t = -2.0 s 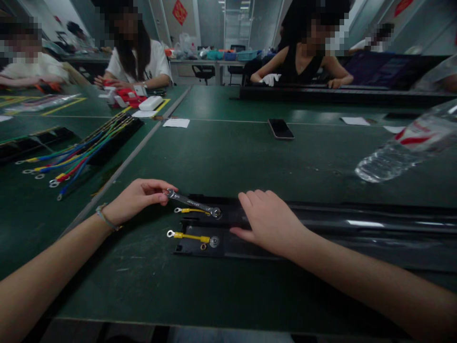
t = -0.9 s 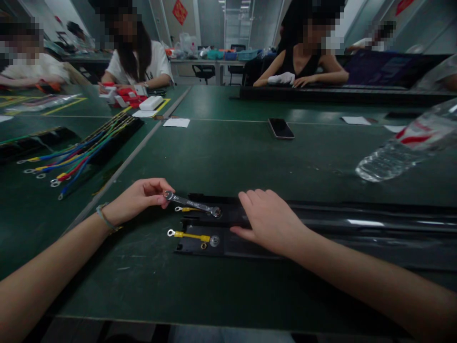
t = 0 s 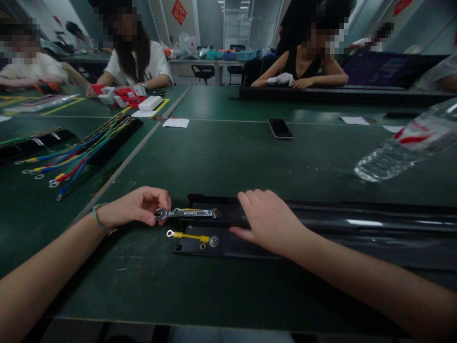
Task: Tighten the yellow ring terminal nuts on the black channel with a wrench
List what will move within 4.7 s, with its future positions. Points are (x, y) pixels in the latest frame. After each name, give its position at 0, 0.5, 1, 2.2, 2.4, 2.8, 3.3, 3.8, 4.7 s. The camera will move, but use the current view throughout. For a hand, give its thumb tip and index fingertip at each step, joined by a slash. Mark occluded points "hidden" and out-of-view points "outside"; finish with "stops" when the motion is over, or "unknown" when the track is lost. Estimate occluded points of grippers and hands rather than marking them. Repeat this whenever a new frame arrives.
silver ring wrench: (188, 213) (191, 205) (188, 212) (191, 207) (188, 213) (188, 209) (194, 204) (188, 213) (195, 202)
left hand: (159, 223)/(165, 212) (166, 202)/(172, 195) (157, 219)/(164, 211) (166, 206)/(170, 201) (157, 221)/(165, 212) (162, 211)/(168, 205) (168, 196)/(176, 191) (155, 222)/(165, 212) (169, 192)/(177, 188)

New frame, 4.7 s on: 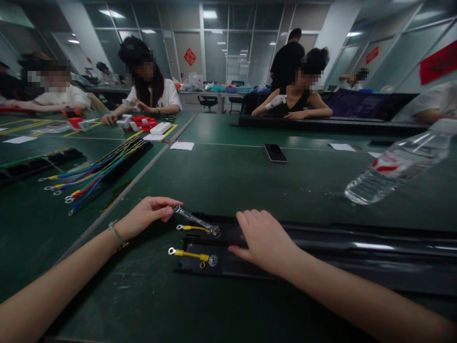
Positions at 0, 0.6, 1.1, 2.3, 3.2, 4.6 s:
silver ring wrench: (196, 220) (190, 231) (193, 224) (191, 229) (195, 221) (193, 223)
left hand: (174, 210)/(181, 207) (162, 240)/(169, 229) (170, 223)/(174, 218) (162, 237)/(168, 227) (173, 216)/(176, 212) (173, 222)/(174, 216)

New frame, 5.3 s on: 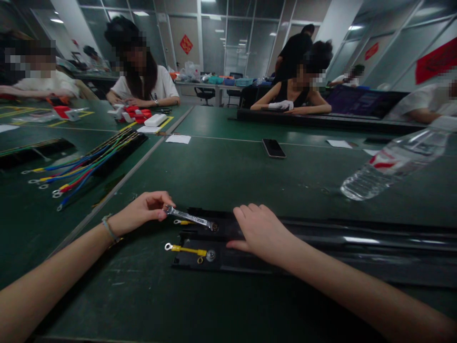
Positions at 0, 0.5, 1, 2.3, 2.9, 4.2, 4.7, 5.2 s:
left hand: (169, 216)/(171, 210) (169, 216)/(171, 210) (168, 218)/(169, 213) (169, 209)/(176, 202) (162, 227)/(166, 221) (167, 209)/(176, 204) (162, 224)/(169, 218) (167, 211)/(174, 207)
right hand: (228, 244)/(236, 218) (229, 242)/(235, 215) (229, 241)/(235, 215) (228, 239)/(234, 215) (228, 239)/(235, 215) (225, 276)/(231, 211) (227, 271)/(224, 216) (227, 271)/(227, 221)

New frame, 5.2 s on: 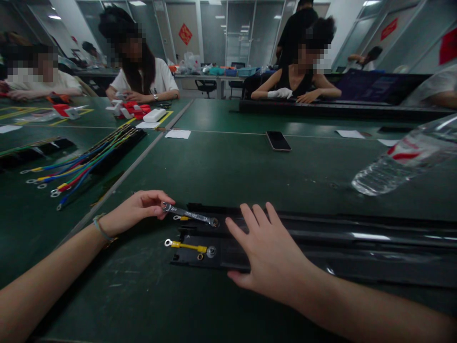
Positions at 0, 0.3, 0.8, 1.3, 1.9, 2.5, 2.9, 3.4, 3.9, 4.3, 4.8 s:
silver ring wrench: (190, 214) (191, 213) (188, 219) (187, 220) (191, 214) (187, 224) (190, 216) (190, 215) (186, 223) (190, 214) (191, 213)
left hand: (164, 210)/(172, 205) (166, 207)/(173, 203) (163, 217)/(169, 211) (160, 224)/(166, 217) (166, 207)/(174, 202) (155, 233)/(165, 222) (165, 213)/(171, 208) (165, 208)/(173, 201) (155, 231)/(164, 222) (163, 210)/(173, 205) (166, 206)/(175, 200)
right hand: (228, 273)/(228, 220) (225, 271)/(240, 231) stops

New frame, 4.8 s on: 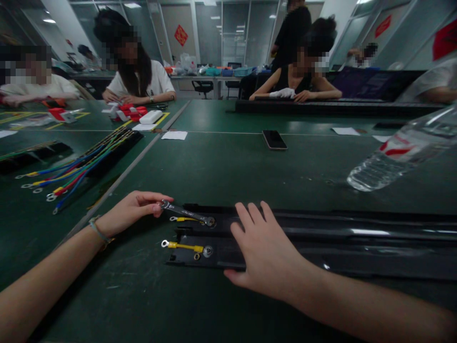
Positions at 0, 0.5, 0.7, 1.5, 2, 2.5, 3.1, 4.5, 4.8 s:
silver ring wrench: (188, 213) (183, 220) (184, 219) (187, 215) (188, 213) (186, 215) (184, 221) stops
left hand: (162, 207)/(172, 201) (157, 225)/(166, 218) (156, 224)/(166, 217) (160, 213)/(171, 207) (161, 207)/(172, 201) (161, 213)/(171, 207) (155, 227)/(164, 220) (156, 224)/(163, 218) (151, 233)/(161, 223)

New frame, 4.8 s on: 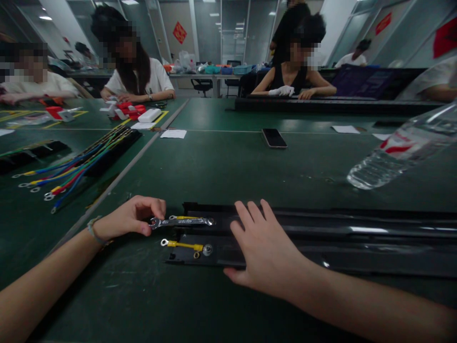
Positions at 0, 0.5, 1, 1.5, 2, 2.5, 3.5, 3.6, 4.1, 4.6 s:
silver ring wrench: (182, 222) (184, 218) (186, 213) (183, 220) (182, 221) (188, 211) (184, 219) (184, 218) (187, 213) (188, 210)
left hand: (150, 232)/(160, 222) (156, 220)/(162, 215) (161, 210)/(167, 206) (153, 225)/(161, 218) (153, 228)/(161, 220) (163, 205)/(170, 200) (156, 225)/(161, 217) (157, 222)/(162, 215) (163, 208)/(169, 203) (165, 203)/(173, 198)

